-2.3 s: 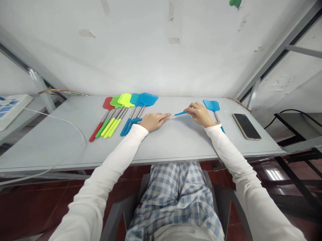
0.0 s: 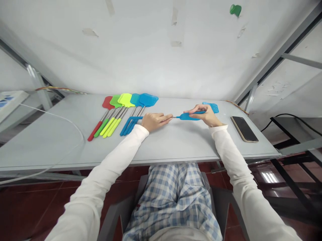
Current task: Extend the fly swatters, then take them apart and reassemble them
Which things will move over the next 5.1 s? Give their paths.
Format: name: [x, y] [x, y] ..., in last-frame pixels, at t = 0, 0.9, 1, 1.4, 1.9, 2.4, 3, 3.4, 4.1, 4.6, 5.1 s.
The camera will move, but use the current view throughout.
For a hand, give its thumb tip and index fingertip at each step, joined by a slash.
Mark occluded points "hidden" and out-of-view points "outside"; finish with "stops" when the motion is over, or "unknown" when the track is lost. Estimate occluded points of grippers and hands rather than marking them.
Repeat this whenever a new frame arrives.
blue telescopic fly swatter: [172, 117] [170, 120] [170, 120] [172, 117] [175, 118] [176, 114] [178, 115] [181, 115] [178, 106] [187, 110] [185, 111]
left hand: [170, 118]/[170, 117] [171, 122]/[171, 119] [172, 121]/[171, 119] [172, 119]/[171, 117] [173, 121]/[174, 117] [171, 118]/[171, 116] [169, 117]/[169, 114] [172, 117]/[166, 118] [158, 110]/[152, 111] [164, 112]/[157, 114] [160, 114]/[155, 114]
right hand: [190, 116]/[191, 114] [185, 114]/[188, 112] [185, 114]/[188, 112] [185, 110]/[184, 105] [179, 119]/[177, 120] [187, 114]/[184, 115] [178, 116]/[178, 115] [180, 116]/[180, 116] [199, 106]/[198, 107] [188, 110]/[189, 112] [193, 110]/[195, 113]

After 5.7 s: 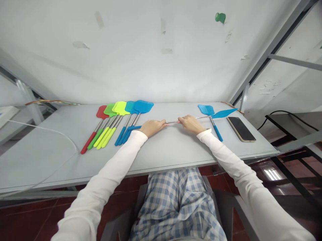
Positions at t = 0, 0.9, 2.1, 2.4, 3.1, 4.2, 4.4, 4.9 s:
blue telescopic fly swatter: [180, 121] [175, 113] [170, 118] [170, 116] [167, 119] [175, 118] [181, 117] [198, 121]
left hand: [167, 126]/[162, 125] [153, 118]/[149, 117] [164, 121]/[161, 120] [160, 119]/[158, 118] [163, 121]/[161, 120] [180, 128]/[169, 116] [175, 126]/[171, 116] [143, 118]/[140, 116]
right hand: [178, 122]/[180, 123] [190, 112]/[192, 113] [177, 119]/[177, 113] [186, 109]/[194, 98] [185, 109]/[187, 106] [172, 120]/[175, 120] [179, 118]/[182, 118] [196, 122]/[198, 120]

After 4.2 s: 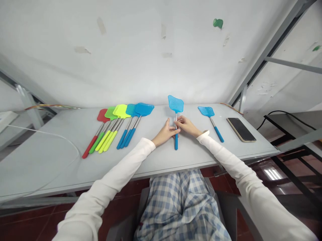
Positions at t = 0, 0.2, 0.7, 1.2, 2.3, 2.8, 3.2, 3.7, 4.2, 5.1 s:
blue telescopic fly swatter: [176, 120] [182, 119] [198, 122] [207, 122] [211, 126] stops
blue telescopic fly swatter: [137, 122] [137, 122] [140, 121] [153, 118] [171, 123] [172, 118] [174, 123] [182, 114] [185, 118] [173, 119]
left hand: [181, 130]/[170, 118] [176, 128]/[172, 118] [144, 121]/[141, 118] [153, 120]/[152, 118] [169, 123]/[170, 120] [166, 120]/[167, 118] [169, 124]/[170, 121] [155, 116]/[155, 114] [157, 119]/[157, 119] [167, 121]/[165, 120]
right hand: [174, 122]/[177, 122] [180, 120]/[183, 120] [197, 123]/[199, 122] [207, 123]/[211, 123] [175, 122]/[174, 121] [192, 115]/[189, 115] [177, 124]/[177, 123] [210, 113]/[210, 113] [196, 114]/[198, 117] [181, 111]/[188, 115]

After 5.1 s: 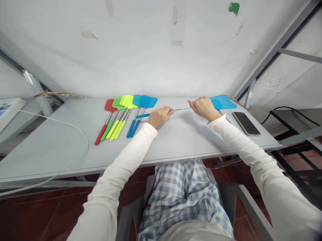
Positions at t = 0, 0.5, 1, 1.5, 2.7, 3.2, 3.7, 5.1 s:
blue telescopic fly swatter: [185, 108] [188, 113] [179, 113] [182, 115] [188, 110] [185, 113] [188, 108] [189, 112]
left hand: [175, 113]/[172, 111] [179, 118]/[174, 116] [177, 116]/[172, 115] [179, 117]/[175, 116] [172, 113]/[167, 113] [170, 114]/[167, 114] [150, 111]/[148, 109] [166, 114]/[164, 115]
right hand: [189, 103]/[194, 107] [192, 106]/[195, 110] [185, 112]/[186, 111] [187, 113]/[188, 114] [189, 111]/[189, 111] [182, 115]/[184, 114] [213, 109]/[213, 110] [187, 113]/[189, 113]

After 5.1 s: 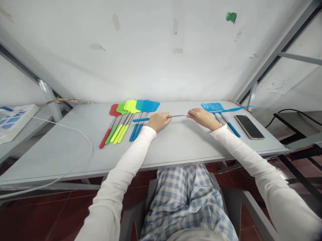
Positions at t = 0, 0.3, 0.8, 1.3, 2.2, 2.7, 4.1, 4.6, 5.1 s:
blue telescopic fly swatter: [190, 115] [188, 114] [183, 118] [180, 117] [175, 113] [157, 107] [212, 120] stops
fly swatter rod with blue grip: [140, 127] [140, 127] [140, 127] [140, 127] [140, 127] [140, 127] [141, 124] [157, 118] [159, 117]
blue fly swatter head: [150, 106] [150, 106] [150, 106] [150, 106] [150, 106] [150, 106] [155, 106] [192, 111] [193, 108]
left hand: [168, 117]/[166, 119] [160, 114]/[157, 115] [172, 119]/[170, 120] [169, 120]/[168, 119] [173, 116]/[169, 117] [158, 100]/[163, 109] [150, 114]/[148, 113] [173, 117]/[171, 115] [172, 115]/[172, 116]
right hand: [188, 116]/[190, 116] [200, 114]/[203, 114] [188, 119]/[191, 120] [193, 115]/[193, 114] [196, 107]/[195, 97] [175, 126]/[177, 128] [210, 123]/[211, 119] [179, 116]/[175, 115] [180, 115]/[177, 114]

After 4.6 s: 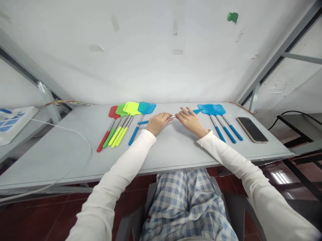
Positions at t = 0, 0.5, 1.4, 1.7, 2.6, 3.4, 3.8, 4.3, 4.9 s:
fly swatter rod with blue grip: [157, 120] [159, 119] [161, 124] [164, 126] [161, 119] [159, 120] [158, 120] [158, 121] [155, 123]
blue fly swatter head: [193, 112] [193, 110] [195, 110] [195, 107] [197, 113] [191, 117] [187, 114] [186, 113] [184, 117]
left hand: [173, 120]/[172, 117] [173, 117]/[172, 118] [173, 118]/[168, 124] [175, 122]/[170, 124] [170, 115]/[171, 116] [171, 121]/[171, 119] [170, 120]/[171, 116] [170, 120]/[172, 116] [167, 123]/[171, 118]
right hand: [179, 118]/[176, 117] [180, 117]/[178, 116] [181, 118]/[176, 117] [181, 118]/[176, 117] [185, 112]/[183, 111] [189, 123]/[188, 114] [188, 117]/[180, 112] [186, 117]/[179, 112] [183, 120]/[177, 117]

